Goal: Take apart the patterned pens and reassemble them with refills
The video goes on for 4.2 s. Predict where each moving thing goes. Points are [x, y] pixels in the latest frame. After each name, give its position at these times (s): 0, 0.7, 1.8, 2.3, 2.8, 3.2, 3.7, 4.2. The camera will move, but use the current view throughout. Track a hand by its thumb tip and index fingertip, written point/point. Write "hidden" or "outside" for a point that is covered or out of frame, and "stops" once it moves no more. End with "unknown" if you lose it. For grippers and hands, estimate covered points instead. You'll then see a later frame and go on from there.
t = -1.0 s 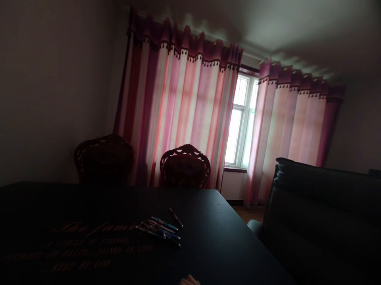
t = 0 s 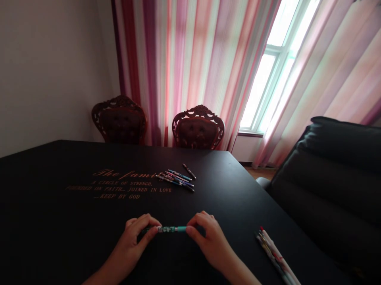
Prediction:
teal patterned pen (barrel): [167, 230] [155, 219] [158, 225] [148, 224] stops
teal rubber pen grip: [181, 229] [199, 210] [195, 214] [180, 233] [174, 246] [170, 248] [171, 246] [158, 221]
white pen front tube: hidden [201, 210] [196, 214] [181, 233] [176, 245] [171, 248] [175, 246] [193, 215]
dark pen refill: hidden [184, 213] [169, 228] [166, 231] stops
left hand: [159, 228]/[161, 231] [150, 224]/[155, 218] [155, 235]/[157, 235] [164, 241]/[167, 238] [167, 250]/[168, 255] [162, 244]/[169, 238] [167, 254]/[172, 246] [156, 227]/[157, 226]
right hand: [188, 228]/[188, 230] [204, 211]/[204, 211] [200, 215]/[198, 213] [184, 236]/[184, 231] [179, 244]/[180, 240] [173, 254]/[177, 247] [174, 254]/[175, 248] [197, 218]/[197, 216]

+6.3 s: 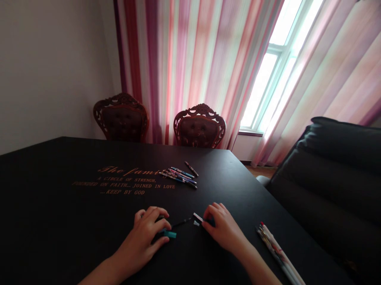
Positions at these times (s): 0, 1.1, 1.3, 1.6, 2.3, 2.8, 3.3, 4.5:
teal rubber pen grip: [170, 234] [172, 226] [173, 228] [175, 232] [176, 235] [200, 208] [199, 209] [196, 212]
white pen front tube: [199, 219] [185, 225] [185, 226] [181, 231] [179, 235] [198, 208] [197, 209] [194, 211]
dark pen refill: [179, 223] [179, 223] [179, 223] [179, 223] [179, 223] [178, 215] stops
left hand: [165, 236]/[170, 232] [169, 228]/[169, 227] [169, 230]/[170, 230] [171, 234]/[171, 235] [173, 236]/[173, 233] [160, 221]/[160, 224] [160, 220]/[160, 223] [155, 216]/[158, 214]
right hand: [207, 222]/[205, 220] [194, 226]/[191, 227] [194, 224]/[192, 223] [188, 230]/[189, 232] [183, 234]/[182, 233] [206, 207]/[204, 206] [204, 208]/[203, 207] [201, 210]/[200, 210]

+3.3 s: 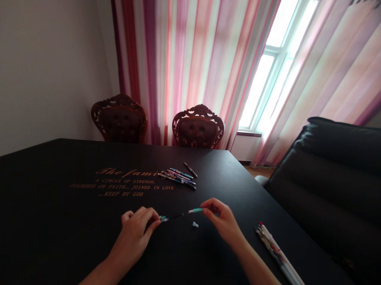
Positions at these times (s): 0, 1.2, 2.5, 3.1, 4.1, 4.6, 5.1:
teal patterned pen (barrel): [161, 218] [157, 216] [167, 229] [167, 228] [168, 215] [168, 217] [162, 215]
teal rubber pen grip: [198, 210] [195, 213] [182, 227] [182, 226] [188, 217] [188, 218] [182, 217]
left hand: [158, 222]/[158, 225] [153, 218]/[156, 216] [165, 230]/[166, 230] [165, 230]/[166, 230] [155, 208]/[164, 210] [155, 210]/[162, 213] [161, 211]/[159, 215]
right hand: [203, 209]/[202, 208] [200, 212]/[199, 211] [188, 224]/[192, 239] [187, 227]/[189, 229] [193, 219]/[195, 222] [192, 220]/[195, 223] [195, 222]/[195, 222]

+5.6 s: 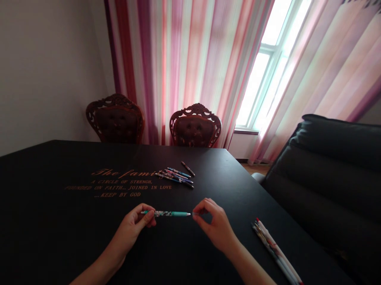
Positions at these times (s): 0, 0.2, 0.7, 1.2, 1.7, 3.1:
teal patterned pen (barrel): [160, 213] [161, 214] [161, 214] [163, 218] [169, 218] [267, 227]
teal rubber pen grip: [180, 214] [181, 215] [182, 216] [183, 217] [189, 218] hidden
left hand: [158, 211]/[156, 215] [158, 211]/[157, 216] [158, 211]/[157, 217] [162, 217]/[160, 221] [162, 218]/[160, 214] [167, 225]/[171, 224]
right hand: [196, 215]/[195, 215] [194, 217]/[194, 217] [193, 218]/[193, 216] [191, 220]/[193, 218] [193, 221]/[193, 216] [270, 239]/[269, 235]

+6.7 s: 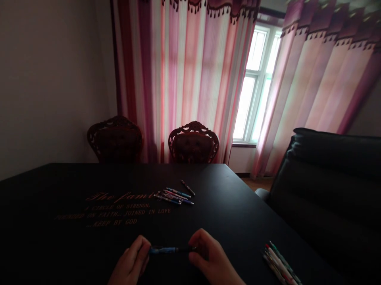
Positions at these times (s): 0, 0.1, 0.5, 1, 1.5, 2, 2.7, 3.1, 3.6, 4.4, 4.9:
blue patterned pen (barrel): [163, 250] [164, 251] [164, 250] [158, 238] [156, 247] [165, 260] [161, 256] [162, 251] stops
black pen grip section: [185, 249] [184, 250] [185, 251] [205, 236] [202, 240] [193, 249] [197, 250] [183, 267] [201, 238] [202, 239] [197, 238]
gray translucent pen refill: hidden hidden hidden [188, 248] [183, 256] [173, 262] [173, 263] [172, 265] [175, 262] [172, 261] [175, 260]
left hand: [152, 244]/[150, 261] [152, 244]/[150, 261] [152, 245]/[150, 263] [146, 241]/[147, 244] [152, 251]/[153, 245] [160, 263]/[160, 262] [156, 254]/[158, 254] [170, 282]/[171, 274] [159, 270]/[162, 267] [149, 249]/[153, 244] [158, 271]/[165, 269]
right hand: [188, 251]/[190, 249] [189, 251]/[190, 249] [188, 250]/[188, 245] [202, 233]/[203, 236] [199, 237]/[200, 241] [195, 249]/[192, 247] [193, 253]/[192, 247] [178, 278]/[179, 270] [203, 236]/[203, 236] [207, 245]/[203, 237] [201, 242]/[199, 243]

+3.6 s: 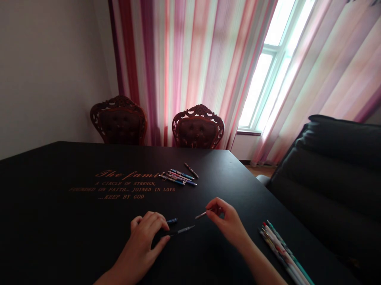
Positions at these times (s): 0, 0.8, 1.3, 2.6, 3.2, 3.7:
black pen grip section: [205, 214] [205, 215] [200, 213] [188, 230] [200, 212] [201, 211]
gray translucent pen refill: [180, 231] [178, 230] [180, 229] [177, 230] [176, 219] [176, 220]
left hand: [166, 236]/[169, 235] [157, 219]/[160, 216] [165, 238]/[172, 236] [174, 243]/[174, 237] [160, 224]/[161, 224] [160, 224]/[160, 225]
right hand: [206, 212]/[206, 212] [209, 220]/[206, 213] [204, 217]/[203, 218] [188, 238]/[185, 233] [206, 210]/[205, 209] [206, 210]/[206, 208]

